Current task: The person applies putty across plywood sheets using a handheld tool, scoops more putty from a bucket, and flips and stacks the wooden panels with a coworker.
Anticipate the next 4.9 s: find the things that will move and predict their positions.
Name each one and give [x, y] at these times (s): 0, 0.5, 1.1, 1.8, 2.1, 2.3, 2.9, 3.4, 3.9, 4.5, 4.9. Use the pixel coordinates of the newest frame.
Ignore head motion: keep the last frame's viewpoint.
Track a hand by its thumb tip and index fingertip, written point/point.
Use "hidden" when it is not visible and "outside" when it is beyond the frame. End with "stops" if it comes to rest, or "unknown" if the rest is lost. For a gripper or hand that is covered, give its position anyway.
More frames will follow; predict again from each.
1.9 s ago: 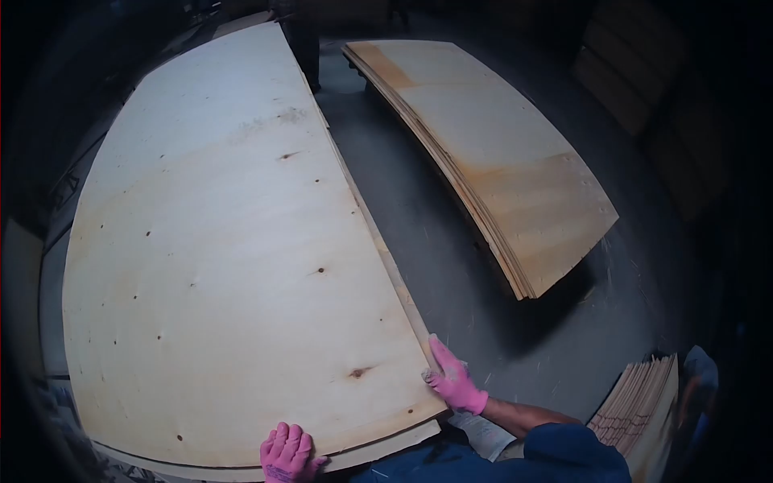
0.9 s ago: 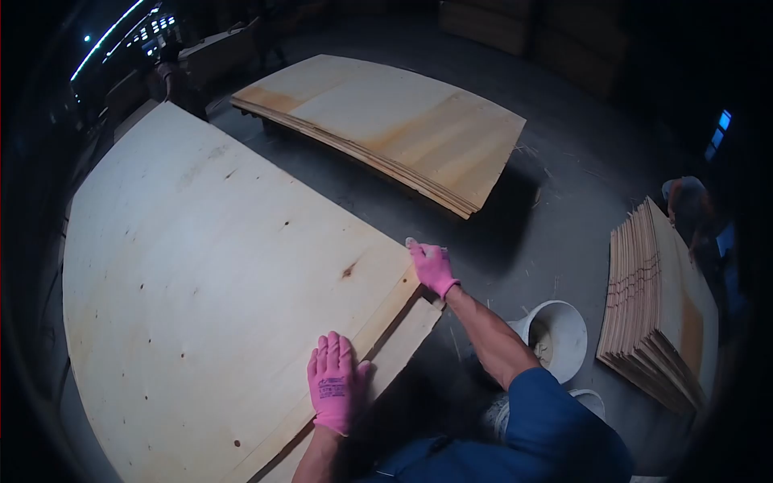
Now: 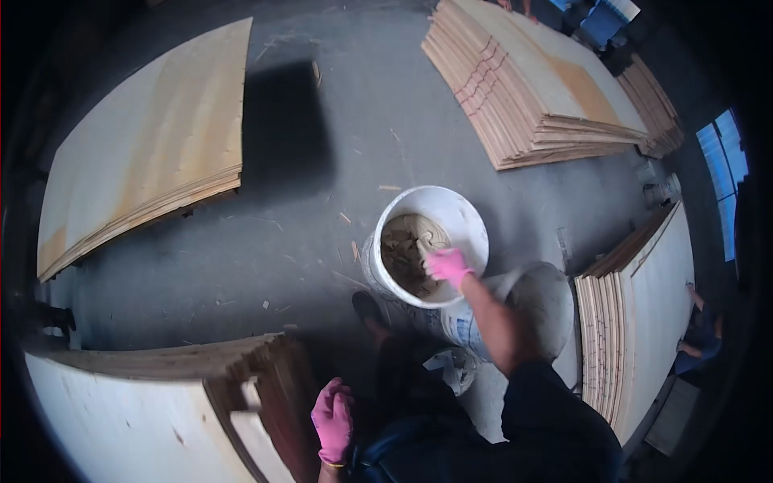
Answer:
putty scraper: [429, 257] [420, 267] [394, 254] [403, 228] [255, 474] hidden hidden hidden hidden hidden hidden
left hand: [341, 392]/[340, 383] [397, 278]/[381, 278] [400, 277]/[387, 278] [361, 372]/[351, 371] outside outside outside outside unknown
right hand: [426, 257]/[425, 258] [412, 264]/[421, 267] [390, 255]/[390, 252] [410, 244]/[401, 230] [261, 474]/[238, 471] unknown

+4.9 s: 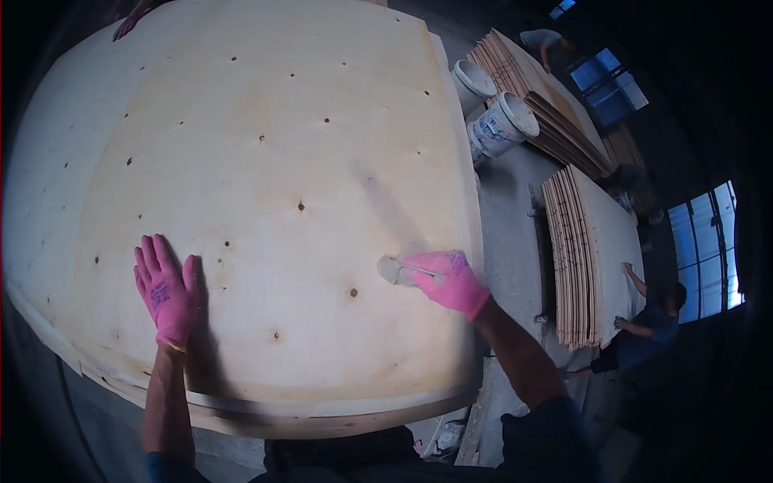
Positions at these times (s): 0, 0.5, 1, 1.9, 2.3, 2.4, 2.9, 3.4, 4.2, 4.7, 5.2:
putty scraper: [397, 269] [274, 129] [307, 270] [452, 162] [451, 285] [459, 276] [451, 362] [416, 324] [451, 310] [311, 367] [277, 325]
left hand: [188, 261]/[154, 236] [135, 245]/[109, 222] [134, 247]/[110, 225] [187, 247]/[156, 227] [140, 278]/[120, 253] [124, 287]/[106, 264] [122, 286]/[104, 264] [76, 276]/[66, 250] unknown
right hand: [410, 271]/[402, 258] [273, 107]/[281, 110] [320, 252]/[318, 244] [455, 159]/[453, 155] [470, 289]/[465, 273] [473, 267]/[469, 252] [459, 368]/[458, 358] [432, 332]/[437, 319] [462, 315]/[461, 304] [310, 372]/[317, 357] [280, 326]/[294, 325]

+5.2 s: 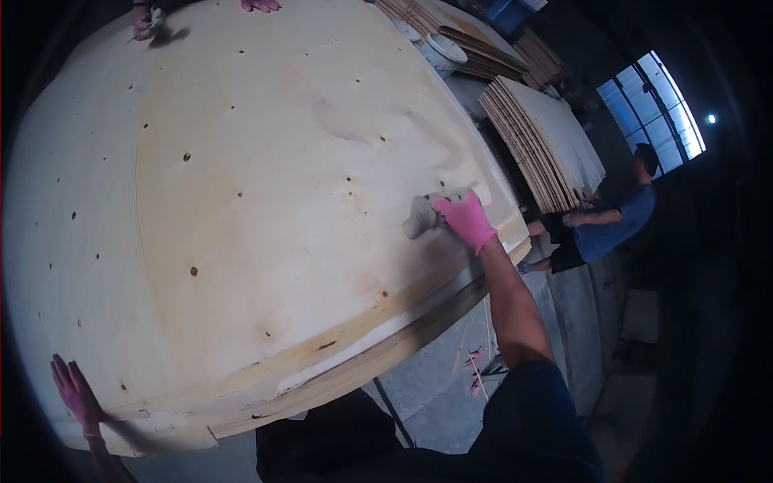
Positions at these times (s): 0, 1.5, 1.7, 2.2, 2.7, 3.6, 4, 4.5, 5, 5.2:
putty scraper: [425, 214] [188, 139] [159, 180] [145, 106] [119, 227] [91, 375] [75, 217] [58, 338] [97, 257] [71, 272]
left hand: [72, 364]/[56, 352] [41, 326]/[28, 316] [42, 326]/[28, 315] [41, 325]/[26, 314] [41, 335]/[27, 320] unknown
right hand: [434, 208]/[434, 209] [181, 125]/[201, 116] [155, 178]/[165, 168] [144, 84]/[155, 83] [122, 231]/[126, 219] [86, 367]/[87, 354] [66, 199]/[79, 190] [60, 346]/[57, 331] [92, 243]/[98, 246] [66, 270]/[74, 271]

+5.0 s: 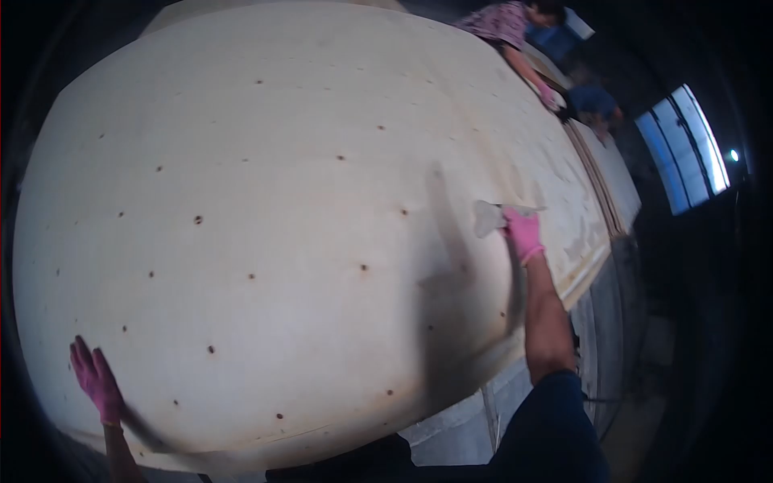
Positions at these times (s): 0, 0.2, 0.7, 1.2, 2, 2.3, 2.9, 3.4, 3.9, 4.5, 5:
putty scraper: [492, 216] [468, 223] [207, 214] [197, 349] [170, 201] [140, 141] [141, 364] [151, 439] [60, 376] [36, 326] hidden
left hand: [94, 353]/[77, 338] [95, 353]/[75, 338] [59, 362]/[46, 350] [62, 362]/[48, 348] [39, 314]/[29, 297] [38, 311]/[28, 293] unknown
right hand: [502, 205]/[500, 209] [469, 220]/[472, 223] [194, 196]/[214, 185] [212, 356]/[199, 340] [172, 190]/[175, 184] [135, 120]/[151, 119] [145, 370]/[142, 352] [155, 449]/[152, 434] [55, 374]/[59, 366] [31, 325]/[37, 318] unknown

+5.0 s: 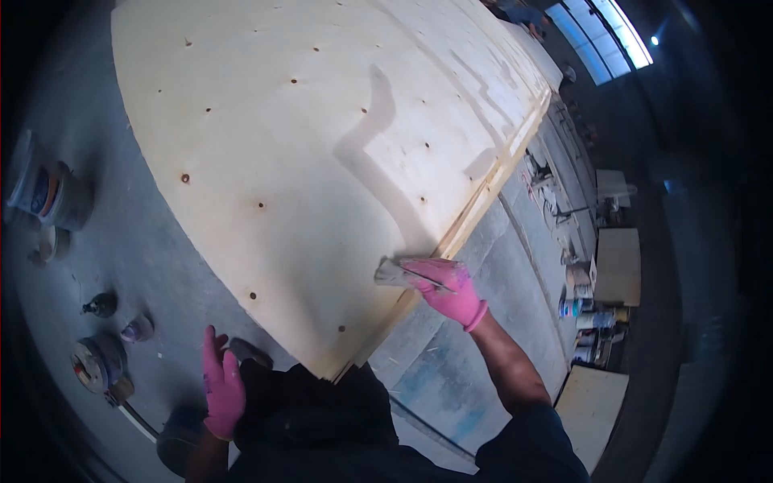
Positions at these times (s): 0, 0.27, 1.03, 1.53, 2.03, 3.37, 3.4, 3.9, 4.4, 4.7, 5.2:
putty scraper: [397, 273] [359, 313] [338, 214] [171, 149] [128, 53] hidden hidden hidden hidden hidden outside
left hand: [229, 354]/[210, 328] [203, 377]/[193, 359] [132, 375]/[136, 374] [54, 170]/[62, 170] [69, 119]/[73, 128] unknown
right hand: [412, 279]/[405, 265] [380, 309]/[374, 295] [350, 207]/[348, 200] [174, 155]/[182, 144] [118, 58]/[132, 53] unknown

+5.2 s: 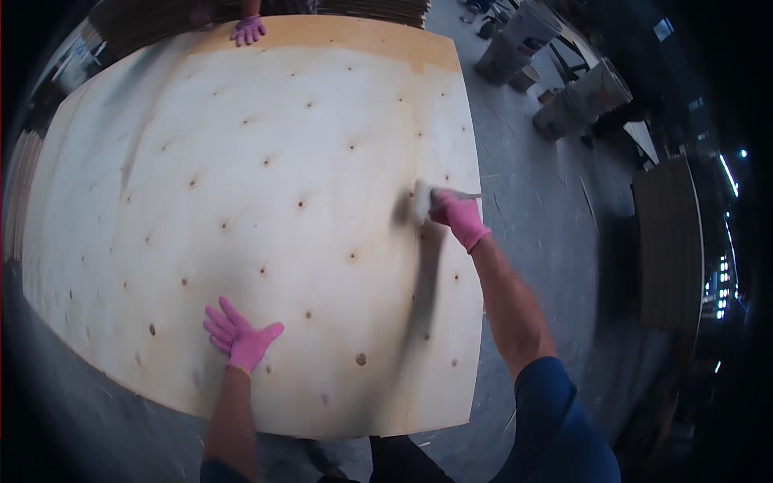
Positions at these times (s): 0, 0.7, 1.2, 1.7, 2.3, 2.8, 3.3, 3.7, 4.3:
putty scraper: [428, 202] [402, 372] [394, 433] [259, 409] [203, 384] [165, 387] [132, 321] [151, 316] [323, 368]
left hand: [275, 329]/[218, 303] [264, 380]/[230, 341] outside/[266, 469] [196, 472]/[192, 453] [156, 455]/[153, 437] [145, 450]/[143, 436] [80, 291]/[66, 267] [87, 285]/[72, 259] [81, 276]/[73, 261]
right hand: [441, 188]/[437, 190] [422, 381]/[417, 361] [406, 441]/[401, 431] [268, 419]/[269, 410] [204, 392]/[209, 386] [166, 394]/[169, 387] [133, 322]/[135, 316] [152, 324]/[156, 315] [324, 380]/[327, 371]

